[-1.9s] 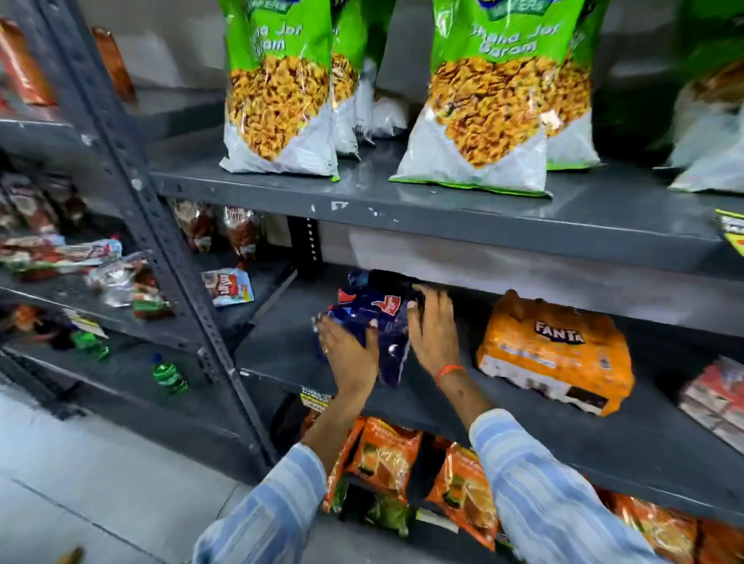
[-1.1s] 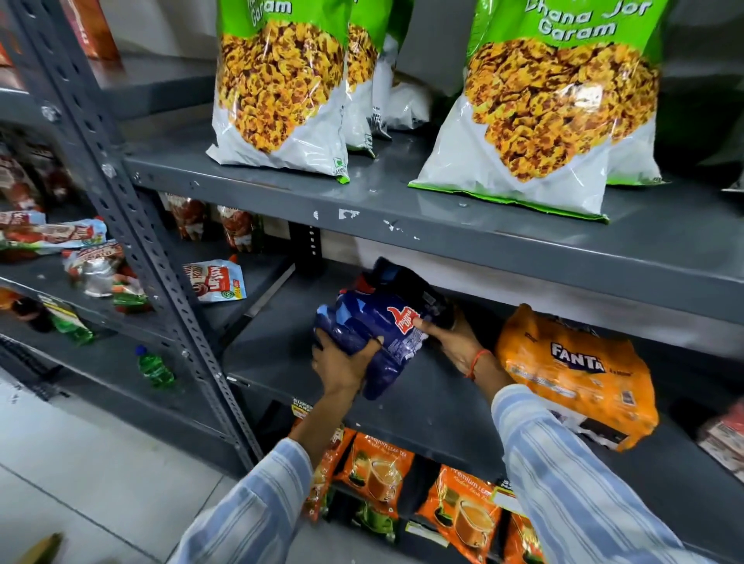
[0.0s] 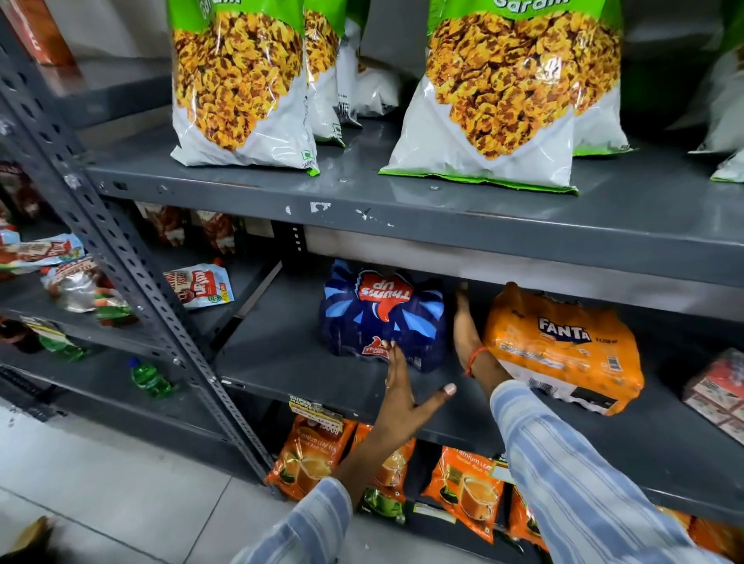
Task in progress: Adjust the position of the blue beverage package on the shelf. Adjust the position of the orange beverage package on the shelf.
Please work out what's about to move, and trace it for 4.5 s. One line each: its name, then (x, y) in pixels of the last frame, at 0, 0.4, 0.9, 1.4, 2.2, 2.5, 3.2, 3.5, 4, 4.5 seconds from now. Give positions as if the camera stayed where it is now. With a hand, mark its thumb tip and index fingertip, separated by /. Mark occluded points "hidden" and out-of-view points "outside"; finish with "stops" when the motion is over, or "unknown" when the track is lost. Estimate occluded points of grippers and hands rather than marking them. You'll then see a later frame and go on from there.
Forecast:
blue Thums Up bottle pack: (384, 315) (389, 318) (381, 312) (370, 323) (348, 345) (337, 343) stops
orange Fanta bottle pack: (564, 348) (564, 348) (564, 348) (564, 348) (564, 348) (564, 348) (564, 348) (564, 348) (565, 348) (540, 353)
left hand: (451, 389)/(396, 340) (377, 341)/(357, 324) (374, 334)/(322, 306) (327, 333)/(317, 324) (300, 354)/(294, 340) (292, 353)/(286, 338) (358, 341)/(298, 302) (510, 349)/(461, 303) (513, 347)/(505, 352) (488, 394)/(468, 367)
right hand: (455, 314)/(447, 327) (453, 329)/(420, 353) (426, 329)/(396, 352) (430, 299)/(413, 306) (415, 329)/(396, 331) (402, 325)/(386, 326) (440, 312)/(445, 296) (574, 347)/(621, 326) (607, 366)/(606, 363) (595, 400)/(602, 369)

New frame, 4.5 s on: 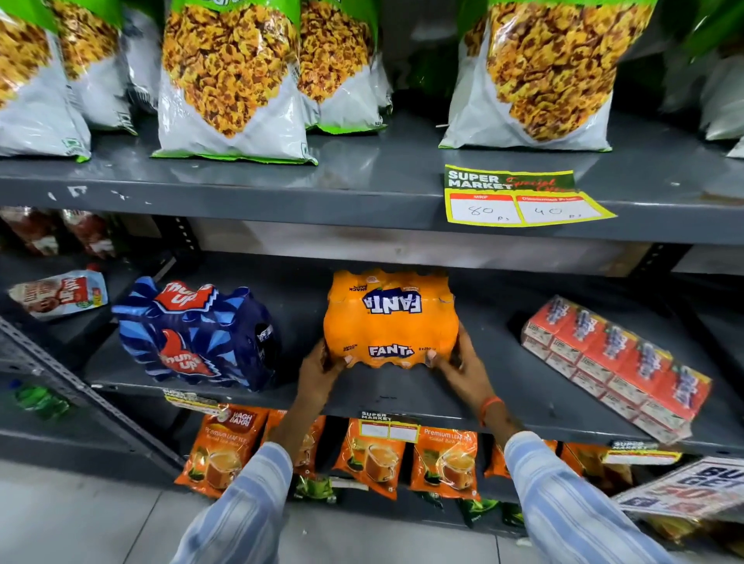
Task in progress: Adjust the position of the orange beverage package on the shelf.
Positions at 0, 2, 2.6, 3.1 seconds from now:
orange Fanta bottle pack: (391, 317) (370, 334) (355, 345) (346, 346)
left hand: (348, 361)/(334, 340) (324, 354)/(318, 337) (305, 363)/(302, 344) (298, 363)/(293, 344)
right hand: (430, 352)/(444, 325) (438, 314)/(419, 328) (426, 331)/(410, 336) (408, 334)/(398, 370)

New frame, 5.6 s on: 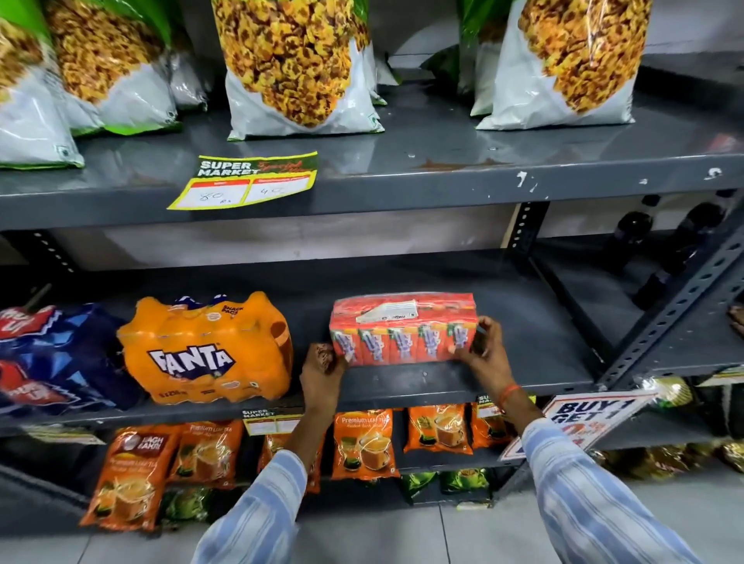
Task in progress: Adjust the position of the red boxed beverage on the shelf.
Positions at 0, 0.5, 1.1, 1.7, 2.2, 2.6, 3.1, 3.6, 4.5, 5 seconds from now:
red Maaza juice box pack: (403, 329) (401, 333) (391, 317) (390, 328) (375, 344) (377, 350) (388, 351) (441, 350) (453, 349) (453, 348)
left hand: (346, 357)/(329, 348) (491, 398)/(428, 350) (393, 364)/(354, 336) (337, 361)/(322, 342) (311, 377)/(305, 364) (310, 379)/(305, 368) (323, 380)/(315, 368) (375, 374)/(372, 363) (388, 374)/(385, 368) (394, 365)/(373, 346)
right hand: (450, 350)/(468, 324) (501, 313)/(462, 333) (434, 347)/(387, 371) (432, 309)/(440, 307) (423, 336)/(439, 335) (426, 348)/(443, 346) (443, 348)/(454, 347) (498, 345)/(506, 345) (511, 343)/(522, 336) (502, 338)/(542, 332)

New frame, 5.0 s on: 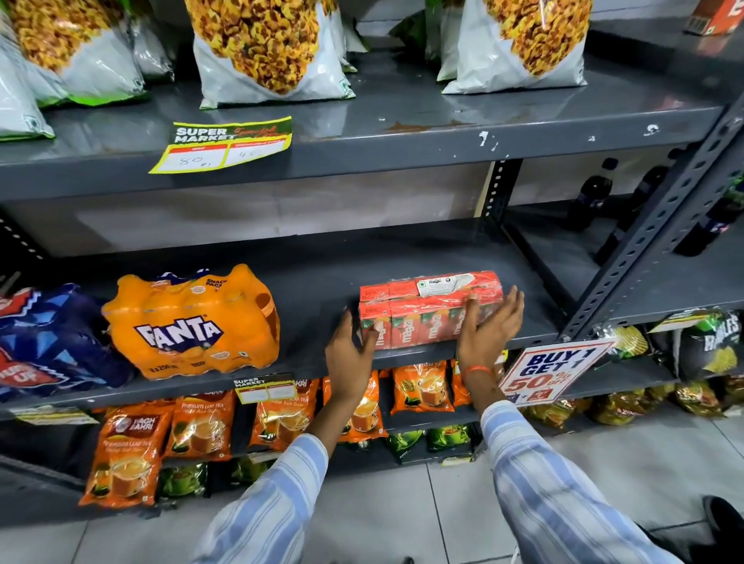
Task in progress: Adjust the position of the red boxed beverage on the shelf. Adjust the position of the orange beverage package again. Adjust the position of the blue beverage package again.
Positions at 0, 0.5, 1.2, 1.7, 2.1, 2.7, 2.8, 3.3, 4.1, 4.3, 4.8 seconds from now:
blue Thums Up bottle pack: (49, 343) (49, 343) (49, 343) (49, 343) (49, 343) (49, 343) (49, 343) (49, 343) (76, 336) (103, 328) (116, 326)
orange Fanta bottle pack: (192, 322) (192, 322) (209, 319) (252, 312) stops
red Maaza juice box pack: (430, 309) (459, 307) stops
left hand: (375, 327)/(355, 311) (203, 324)/(126, 302) (167, 351)/(147, 325) (212, 344)/(191, 322) (212, 344)/(190, 322) (213, 343)/(193, 322) (215, 343)/(194, 322) (194, 334)/(146, 307) outside outside (1, 356)/outside
right hand: (473, 295)/(510, 289) (270, 298)/(292, 281) (252, 322)/(276, 302) (291, 312)/(317, 295) (298, 314)/(318, 295) (287, 310)/(315, 294) (287, 311)/(316, 293) (262, 297)/(292, 273) (78, 357)/(113, 319) (106, 351)/(139, 313) (116, 346)/(149, 310)

